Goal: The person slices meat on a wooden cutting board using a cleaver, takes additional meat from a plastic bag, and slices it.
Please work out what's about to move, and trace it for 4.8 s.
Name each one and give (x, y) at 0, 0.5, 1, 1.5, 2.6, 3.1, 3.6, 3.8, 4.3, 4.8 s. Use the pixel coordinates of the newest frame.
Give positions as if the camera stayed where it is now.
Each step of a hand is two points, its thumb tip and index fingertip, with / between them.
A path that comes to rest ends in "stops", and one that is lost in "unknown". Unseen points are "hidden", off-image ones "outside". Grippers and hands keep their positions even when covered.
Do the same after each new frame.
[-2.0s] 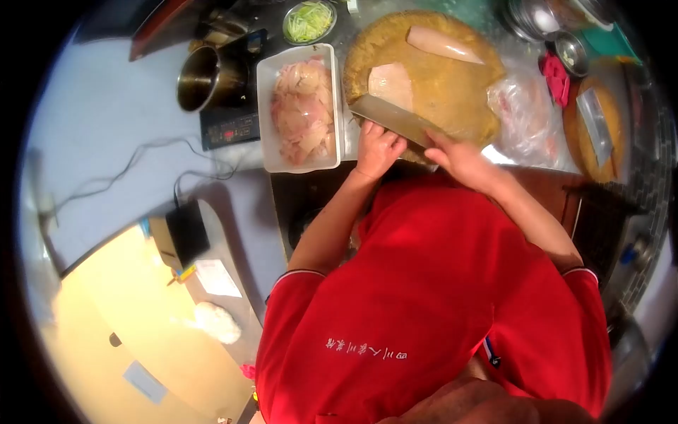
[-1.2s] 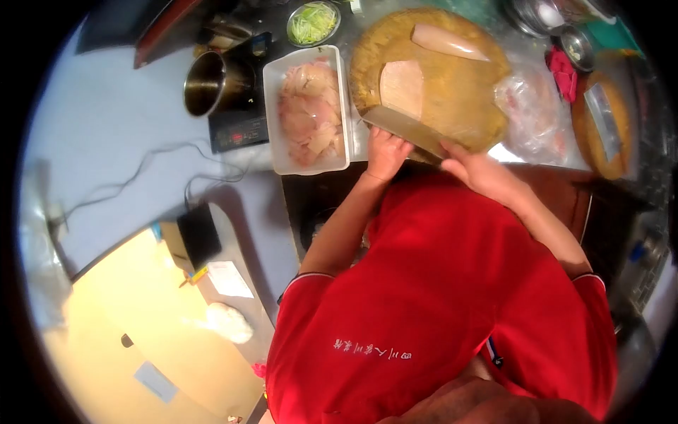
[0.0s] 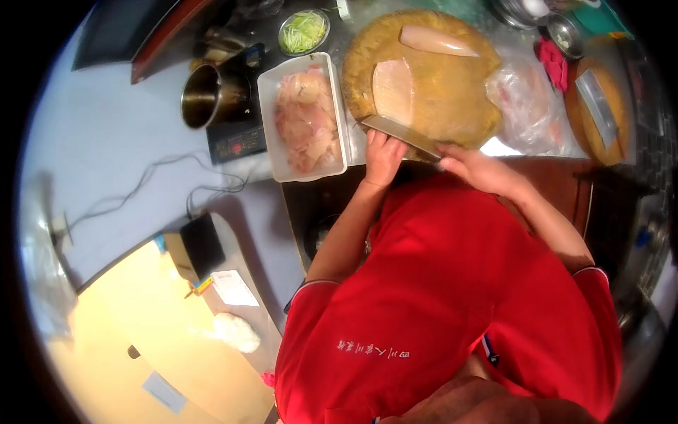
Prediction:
steel cleaver: (404, 135) (435, 117) (460, 99) (430, 97) (412, 92) (405, 91) (399, 98) (392, 91) (391, 95) (386, 99)
pale squid fillet: (393, 92) (394, 89) (405, 84) stops
left hand: (403, 140)/(405, 130) (402, 130)/(402, 122) (399, 99)/(410, 89) (423, 107)/(426, 89) (414, 112)/(416, 95) (408, 113)/(408, 94) (406, 113)/(404, 94) (404, 113)/(401, 94) (401, 110)/(395, 91) (395, 114)/(390, 97)
right hand: (443, 162)/(441, 149) (467, 148)/(457, 141) (485, 136)/(482, 124) (456, 136)/(460, 117) (442, 125)/(444, 111) (435, 123)/(438, 110) (431, 128)/(433, 113) (425, 121)/(426, 109) (426, 126)/(429, 115) (419, 129)/(422, 118)

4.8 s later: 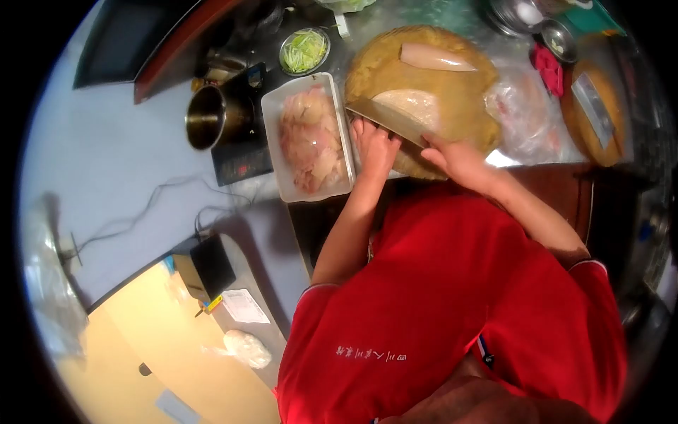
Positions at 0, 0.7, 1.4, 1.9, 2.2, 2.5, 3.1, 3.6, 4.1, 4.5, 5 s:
steel cleaver: (390, 120) (383, 118) (376, 118) (373, 116) (398, 103) (432, 90) (391, 92) (406, 98) (479, 159) (451, 145) (427, 123)
pale squid fillet: (405, 107) (405, 107) (405, 107) (405, 107) (401, 105) (399, 98) (398, 91) (398, 91) (406, 103) (405, 113) (396, 122)
left hand: (398, 133)/(393, 116) (390, 130)/(390, 117) (385, 130)/(385, 117) (385, 130)/(385, 119) (380, 118)/(381, 114) (396, 113)/(397, 106) (411, 120)/(408, 109) (411, 119)/(409, 113) (400, 75)/(398, 71) (391, 104)/(387, 103) (374, 133)/(369, 123)
right hand: (423, 149)/(425, 137) (418, 146)/(420, 135) (412, 144)/(413, 134) (409, 137)/(408, 137) (430, 130)/(424, 128) (468, 131)/(469, 118) (427, 125)/(433, 116) (444, 130)/(448, 122) (516, 205)/(522, 199) (482, 195)/(488, 187) (447, 179)/(459, 175)

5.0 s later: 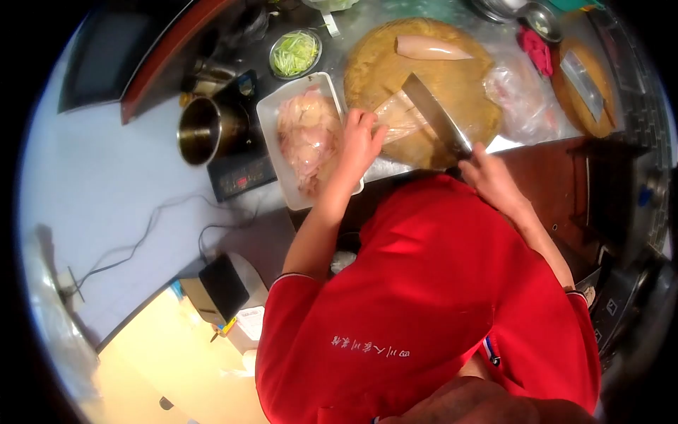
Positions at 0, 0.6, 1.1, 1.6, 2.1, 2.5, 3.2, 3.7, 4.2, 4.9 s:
steel cleaver: (435, 112) (409, 90) (421, 132) (413, 121) (428, 136) (429, 135) (459, 129) (454, 135) (378, 124) (483, 111)
pale squid fillet: (399, 116) (396, 120) (396, 120) (396, 120) (394, 108) (396, 101) (408, 102) (429, 113) (312, 148) hidden
left hand: (382, 127)/(375, 118) (371, 136)/(370, 132) (360, 125)/(359, 123) (411, 157)/(405, 147) (396, 135)/(386, 125) (376, 116)/(373, 113) (336, 142)/(335, 131) (450, 128)/(437, 103) (341, 122)/(325, 112) (428, 55)/(432, 39)
right hand: (462, 166)/(473, 160) (440, 153)/(454, 145) (452, 175)/(462, 165) (443, 164)/(451, 155) (460, 177)/(466, 171) (461, 178)/(469, 171) (482, 174)/(484, 171) (463, 175)/(461, 163) (414, 167)/(415, 155) (498, 168)/(508, 159)

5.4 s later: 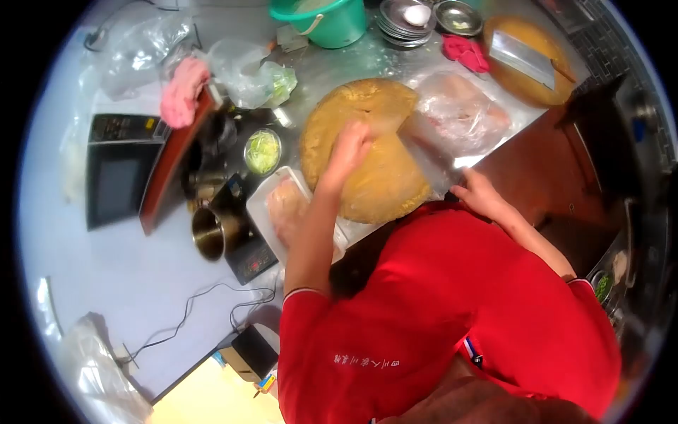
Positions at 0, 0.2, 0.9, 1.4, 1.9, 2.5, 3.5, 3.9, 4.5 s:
steel cleaver: (427, 151) (413, 152) (370, 169) (375, 173) (375, 177) (368, 174) (368, 182) (371, 183) (375, 189)
pale squid fillet: (376, 127) (380, 176) (357, 182) stops
left hand: (365, 144)/(369, 137) (370, 182)/(376, 178) (394, 186)/(384, 163) (396, 184)/(385, 163) (390, 184)/(380, 165) (390, 189)/(381, 172) (387, 195)/(381, 179) (388, 195)/(381, 181) (387, 198)/(381, 186)
right hand: (453, 188)/(458, 176) (451, 193)/(449, 177) (404, 188)/(404, 170) (406, 193)/(405, 174) (407, 196)/(405, 175) (399, 194)/(397, 173) (402, 199)/(398, 180) (404, 201)/(401, 183) (410, 205)/(407, 186)

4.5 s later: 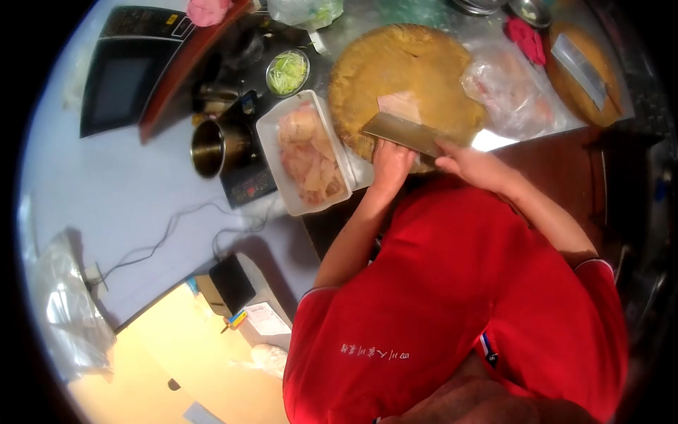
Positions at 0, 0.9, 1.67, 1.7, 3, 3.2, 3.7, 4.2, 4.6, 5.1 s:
steel cleaver: (408, 134) (418, 145) (415, 148) (412, 147) (417, 153) (413, 149) (449, 121) (423, 118) (418, 118) (407, 118)
left hand: (414, 148)/(412, 134) (411, 152)/(413, 139) (410, 156)/(413, 145) (410, 157)/(413, 145) (410, 154)/(411, 150) (416, 159)/(413, 152) (383, 138)/(384, 126) (414, 124)/(413, 107) (413, 127)/(412, 114) (410, 132)/(409, 116)
right hand: (442, 161)/(441, 141) (452, 173)/(450, 153) (450, 175)/(449, 157) (450, 174)/(448, 156) (461, 174)/(456, 169) (458, 169)/(449, 164) (481, 152)/(475, 138) (455, 150)/(457, 129) (453, 147)/(453, 128) (441, 143)/(442, 128)

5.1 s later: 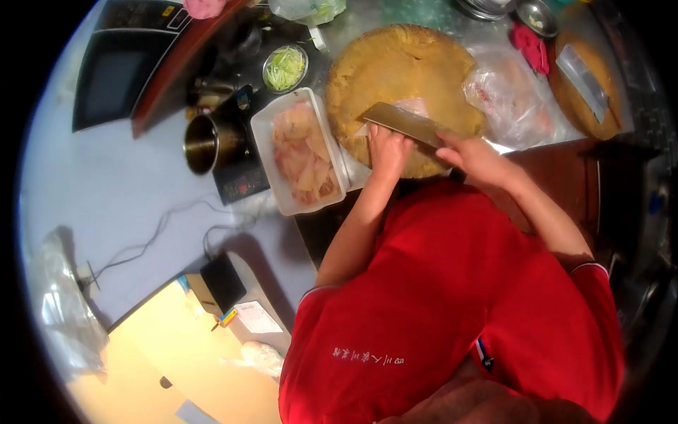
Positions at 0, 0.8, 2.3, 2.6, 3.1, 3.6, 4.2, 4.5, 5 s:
steel cleaver: (407, 124) (389, 126) (372, 132) (371, 132) (402, 87) (391, 112) (407, 113) (452, 139) (439, 134)
pale squid fillet: (405, 112) (405, 112) (405, 112) (405, 112) (390, 110) (391, 108) (391, 108) (395, 109) (395, 117)
left hand: (408, 136)/(408, 120) (398, 137)/(397, 125) (379, 140)/(378, 129) (376, 141)/(377, 130) (370, 122)/(371, 116) (397, 127)/(393, 121) (395, 125)/(393, 117) (376, 109)/(375, 106) (370, 114)/(369, 107)
right hand: (440, 152)/(441, 135) (424, 151)/(424, 133) (409, 153)/(409, 141) (407, 154)/(409, 145) (437, 123)/(434, 108) (429, 131)/(436, 124) (451, 138)/(455, 133) (500, 171)/(504, 167) (455, 185)/(465, 189)

